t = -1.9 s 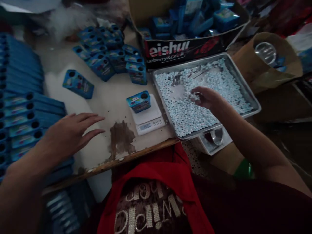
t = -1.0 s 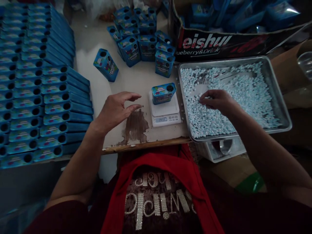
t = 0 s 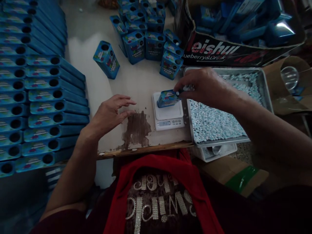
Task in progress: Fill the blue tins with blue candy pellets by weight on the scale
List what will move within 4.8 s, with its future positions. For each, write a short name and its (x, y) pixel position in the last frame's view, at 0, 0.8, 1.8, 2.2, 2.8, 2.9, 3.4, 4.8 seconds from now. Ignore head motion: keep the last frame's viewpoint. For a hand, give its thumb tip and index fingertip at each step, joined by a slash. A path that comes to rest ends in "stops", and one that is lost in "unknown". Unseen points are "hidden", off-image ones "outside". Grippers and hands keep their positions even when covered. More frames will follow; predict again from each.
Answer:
blue candy tin: (168, 99) (168, 99) (168, 99) (168, 99) (168, 99) (168, 99) (169, 98) (46, 45)
metal tray of candy pellets: (228, 106) (228, 106) (228, 106) (228, 106) (228, 106) (228, 106) (209, 105) (230, 105)
left hand: (136, 108)/(136, 105) (142, 108)/(139, 102) (143, 107)/(142, 101) (147, 101)/(145, 97) (166, 96)/(165, 93) (165, 95)/(166, 94) (168, 101)/(168, 84) (45, 39)/(47, 32)
right hand: (180, 94)/(173, 93) (182, 92)/(179, 89) (182, 88)/(180, 87) unknown

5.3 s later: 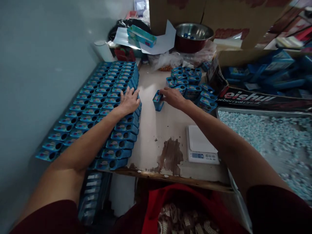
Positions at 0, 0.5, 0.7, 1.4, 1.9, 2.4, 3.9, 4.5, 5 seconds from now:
blue candy tin: (158, 100) (196, 125) (206, 136) stops
left hand: (140, 99)/(139, 91) (143, 100)/(141, 91) (145, 100)/(142, 91) (164, 149)/(165, 139) (178, 141)/(177, 131) (186, 141)/(180, 127) (178, 140)/(176, 133) (190, 141)/(182, 129) (213, 146)/(204, 122)
right hand: (163, 99)/(158, 96) (200, 124)/(201, 124) (210, 136)/(209, 136) (248, 160)/(257, 149) (251, 154)/(253, 151) (242, 143)/(245, 141) (219, 136)/(219, 135) (247, 144)/(244, 139) (227, 123)/(237, 130)

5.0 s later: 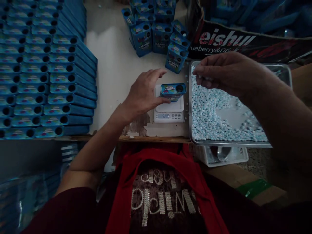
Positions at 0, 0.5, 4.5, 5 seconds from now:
left hand: (173, 102)/(167, 76) (174, 94)/(179, 84) (130, 87)/(123, 82) (140, 93)/(138, 88)
right hand: (190, 72)/(195, 76) (180, 71)/(185, 75) unknown

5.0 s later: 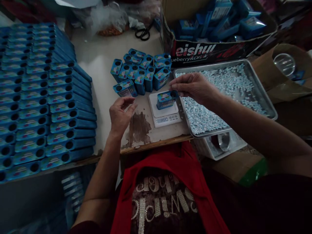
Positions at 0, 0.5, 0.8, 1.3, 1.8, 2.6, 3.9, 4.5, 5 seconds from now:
blue candy tin: (166, 99) (166, 99) (166, 99) (166, 99) (166, 99) (166, 99) (169, 96) (61, 38) (65, 34)
left hand: (137, 104)/(134, 101) (141, 104)/(136, 98) (145, 98)/(139, 94) (157, 107)/(155, 93) (156, 104)/(152, 93) (154, 93)/(153, 83) (169, 102)/(171, 94) (79, 37)/(51, 18) (84, 41)/(66, 26)
right hand: (165, 88)/(172, 85) (168, 85)/(174, 84) (179, 86)/(185, 84) (175, 94)/(173, 90) (168, 93)/(168, 91) (194, 115)/(192, 112) (180, 88)/(180, 89) (192, 86)/(193, 86) (121, 93)/(125, 96)

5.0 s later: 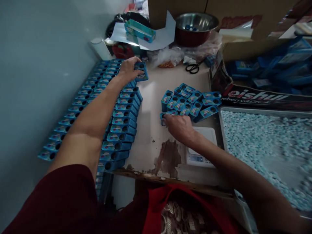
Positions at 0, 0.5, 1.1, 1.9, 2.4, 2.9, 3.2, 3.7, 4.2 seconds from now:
blue candy tin: (168, 118) (176, 122) (206, 140) stops
left hand: (150, 76)/(142, 65) (146, 86)/(140, 84) (163, 121)/(161, 110) (171, 142)/(175, 133) (177, 145)/(180, 137) (176, 144)/(177, 136) (177, 144)/(177, 134) (175, 145)/(172, 133) (188, 145)/(183, 130)
right hand: (164, 121)/(165, 123) (168, 125)/(174, 125) (235, 139)/(229, 136) (256, 147)/(259, 147) (232, 149)/(236, 148) (219, 144)/(213, 141) (215, 143)/(213, 140) (242, 163)/(238, 149) (244, 155)/(249, 155)

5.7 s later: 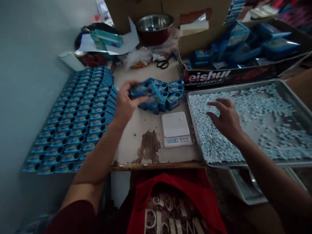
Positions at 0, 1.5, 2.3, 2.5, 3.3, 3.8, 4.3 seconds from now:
blue candy tin: (145, 92) (114, 93) hidden hidden hidden hidden hidden
blue candy tin: hidden (175, 120) (175, 119) (175, 119) (175, 119) (175, 119) (211, 116)
left hand: (147, 97)/(140, 82) (125, 94)/(119, 85) (169, 129)/(164, 107) (166, 129)/(160, 109) (161, 129)/(158, 113) (173, 130)/(166, 114) (207, 123)/(209, 112)
right hand: (203, 111)/(200, 107) (183, 115)/(176, 117) (183, 115)/(179, 115) (183, 114)/(179, 111) (207, 138)/(204, 128) (210, 124)/(218, 123) (257, 79)/(242, 97)

